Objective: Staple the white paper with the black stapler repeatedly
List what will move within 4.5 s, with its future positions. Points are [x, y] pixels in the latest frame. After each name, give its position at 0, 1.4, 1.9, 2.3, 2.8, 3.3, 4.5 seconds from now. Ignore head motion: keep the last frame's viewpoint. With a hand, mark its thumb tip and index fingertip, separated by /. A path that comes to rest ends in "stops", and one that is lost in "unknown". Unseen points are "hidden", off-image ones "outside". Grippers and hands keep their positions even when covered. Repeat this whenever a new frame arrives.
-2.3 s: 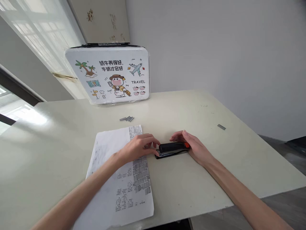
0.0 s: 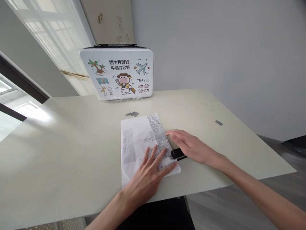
black stapler: [183, 153] [176, 155] [175, 155] [175, 155] [175, 155] hidden [181, 155]
left hand: [151, 172]/[177, 164] [157, 172]/[176, 165] [158, 171]/[175, 163] [158, 171]/[176, 163] [159, 171]/[175, 162] [159, 171]/[175, 163] [158, 177]/[176, 170]
right hand: [172, 136]/[164, 137] [164, 140]/[160, 137] [162, 143]/[159, 138] stops

